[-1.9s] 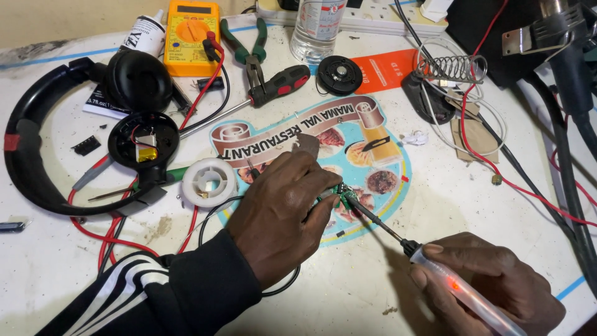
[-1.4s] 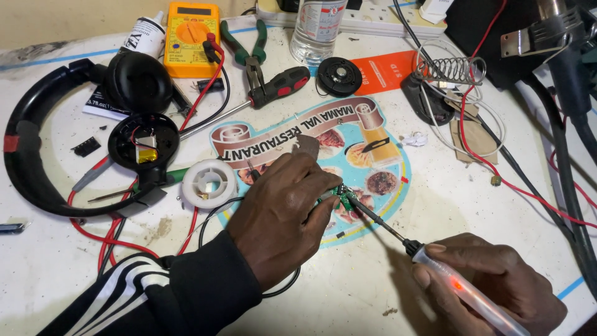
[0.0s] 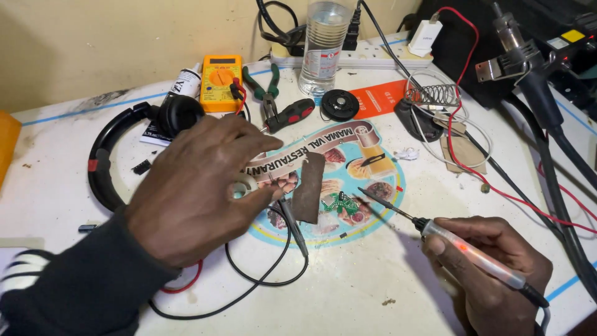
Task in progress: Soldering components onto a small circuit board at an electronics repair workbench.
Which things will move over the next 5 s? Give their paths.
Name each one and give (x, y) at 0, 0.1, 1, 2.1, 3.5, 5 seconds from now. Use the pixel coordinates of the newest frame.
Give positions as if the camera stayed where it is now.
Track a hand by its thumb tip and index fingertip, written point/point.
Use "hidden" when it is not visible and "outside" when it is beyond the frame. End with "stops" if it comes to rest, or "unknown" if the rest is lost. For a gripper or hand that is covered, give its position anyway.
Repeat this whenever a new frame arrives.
soldering iron with clear handle: (448, 240) (447, 240) (452, 238) (448, 252) (454, 252) (453, 249)
small green circuit board: (342, 203) (342, 203) (342, 203) (364, 182) stops
left hand: (278, 187)/(277, 147) (252, 218)/(256, 158) (339, 209)/(343, 195) (361, 197)/(362, 181) stops
right hand: (433, 240)/(444, 224) (433, 240)/(444, 224) (445, 235)/(455, 223) (441, 256)/(456, 233) (450, 250)/(465, 235) (453, 251)/(465, 237)

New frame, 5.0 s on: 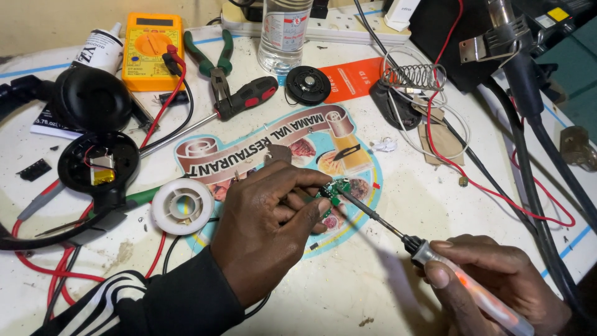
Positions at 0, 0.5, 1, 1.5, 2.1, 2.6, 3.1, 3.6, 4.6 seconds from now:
soldering iron with clear handle: (435, 260) (432, 257) (440, 259) (437, 258) (436, 259) (439, 261) (439, 261) (468, 267) (475, 265)
small green circuit board: (335, 190) (335, 191) (334, 191) (334, 192) (334, 191) (335, 191) (334, 193) (339, 198) (350, 198)
left hand: (329, 199)/(333, 186) (330, 203)/(335, 186) (328, 200)/(333, 186) (329, 202)/(334, 186) (328, 202)/(335, 184) (329, 202)/(335, 187) (328, 202)/(335, 187) (315, 199)/(321, 219) (339, 207)/(335, 193)
right hand: (434, 263)/(448, 247) (433, 265)/(452, 241) (442, 259)/(453, 242) (434, 260)/(451, 244) (433, 263)/(451, 248) (439, 266)/(453, 241) (438, 265)/(453, 240) (474, 274)/(478, 253) (484, 271)/(489, 251)

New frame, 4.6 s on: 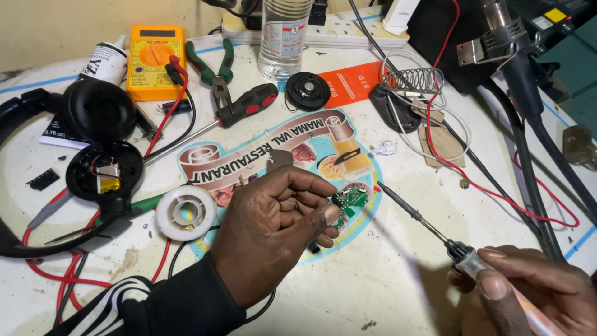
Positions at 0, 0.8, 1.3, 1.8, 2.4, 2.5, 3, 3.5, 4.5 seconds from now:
soldering iron with clear handle: (474, 267) (470, 264) (501, 229) outside (596, 61) (591, 67) outside (520, 195) (433, 228)
small green circuit board: (348, 202) (348, 202) (336, 205) (325, 195) (331, 196) (333, 197) (333, 211) stops
left hand: (336, 210)/(332, 197) (339, 210)/(335, 199) (326, 209)/(325, 194) (319, 196)/(320, 178) (323, 194)/(330, 184) (323, 196)/(330, 183) (323, 202)/(332, 179) (307, 238)/(314, 238) (356, 254)/(357, 250)
right hand: (483, 273)/(488, 252) (476, 269)/(488, 255) (516, 225)/(515, 230) outside (563, 50)/(591, 42) (558, 54)/(587, 44) outside (538, 197)/(492, 163) (371, 274)/(406, 214)

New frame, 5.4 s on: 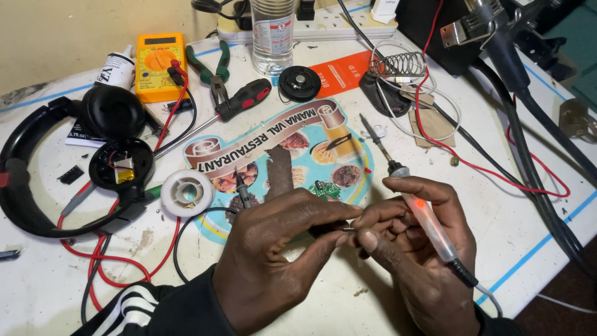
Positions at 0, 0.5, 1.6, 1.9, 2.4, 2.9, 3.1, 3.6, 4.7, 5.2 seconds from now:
soldering iron with clear handle: (410, 191) (379, 180) (393, 168) (397, 166) (392, 167) (389, 168) (396, 171) (418, 235) (425, 251) (422, 251)
small green circuit board: (325, 190) (327, 192) (346, 205) (344, 188) (339, 189) (339, 192) (336, 195) (320, 192) stops
left hand: (346, 232)/(355, 208) (319, 201)/(322, 192) (333, 209)/(332, 203) (315, 200)/(317, 193) (344, 210)/(309, 187) (342, 209)/(330, 159) (332, 205)/(338, 175) (316, 202)/(314, 174) (320, 202)/(316, 180) (320, 203)/(316, 180)
right hand: (365, 237)/(391, 183) (339, 210)/(346, 171) (365, 209)/(373, 155) (368, 201)/(380, 155) (367, 201)/(375, 156) (369, 198)/(371, 159) (365, 204)/(375, 162) (433, 248)/(413, 207) (440, 267)/(431, 233) (435, 267)/(438, 232)

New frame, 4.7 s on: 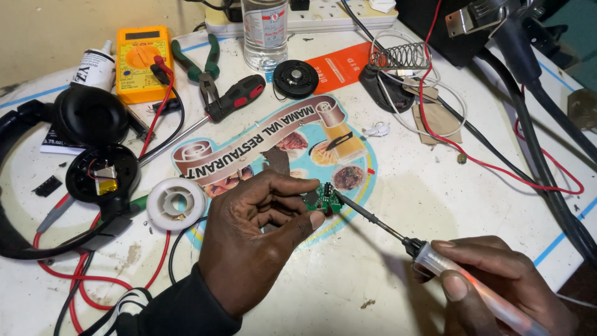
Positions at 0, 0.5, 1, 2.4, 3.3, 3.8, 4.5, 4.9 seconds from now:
soldering iron with clear handle: (435, 261) (433, 263) (439, 262) (401, 189) (393, 191) (399, 190) stops
small green circuit board: (322, 200) (322, 200) (322, 197) (340, 207) (334, 210) (341, 207) (345, 214) (355, 212)
left hand: (322, 214)/(317, 189) (322, 215)/(317, 190) (322, 213)/(315, 188) (345, 229)/(322, 182) (345, 224)/(336, 195) (344, 223)/(329, 191) (348, 234)/(343, 195) (347, 235)/(344, 200)
right hand: (451, 279)/(441, 242) (447, 281)/(450, 243) (453, 279)/(453, 244) (371, 217)/(380, 177) (366, 223)/(375, 180) (369, 221)/(378, 176) (380, 219)/(382, 176) (372, 224)/(381, 171)

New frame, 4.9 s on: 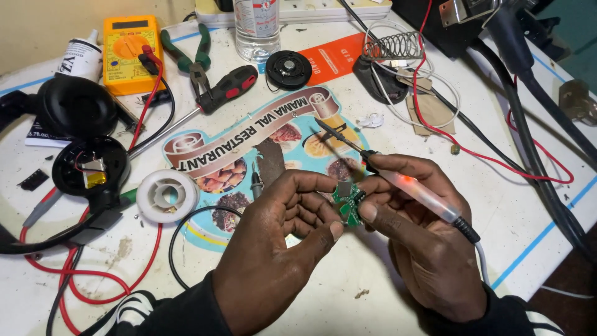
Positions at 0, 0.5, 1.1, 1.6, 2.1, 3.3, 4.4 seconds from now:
soldering iron with clear handle: (394, 176) (411, 170) (396, 195) (389, 195) (385, 194) (376, 199) (405, 193)
small green circuit board: (348, 202) (355, 190) (348, 197) (347, 201) (333, 203) (334, 204) (348, 223)
left hand: (340, 225)/(338, 190) (335, 209)/(340, 204) (338, 211)/(342, 204) (339, 216)/(342, 204) (331, 207)/(335, 190) (331, 215)/(339, 193) (339, 219)/(340, 216)
right hand: (365, 212)/(374, 161) (372, 205)/(393, 157) (342, 219)/(369, 187) (346, 219)/(367, 190) (345, 220)/(362, 186) (342, 218)/(351, 194) (347, 225)/(386, 187)

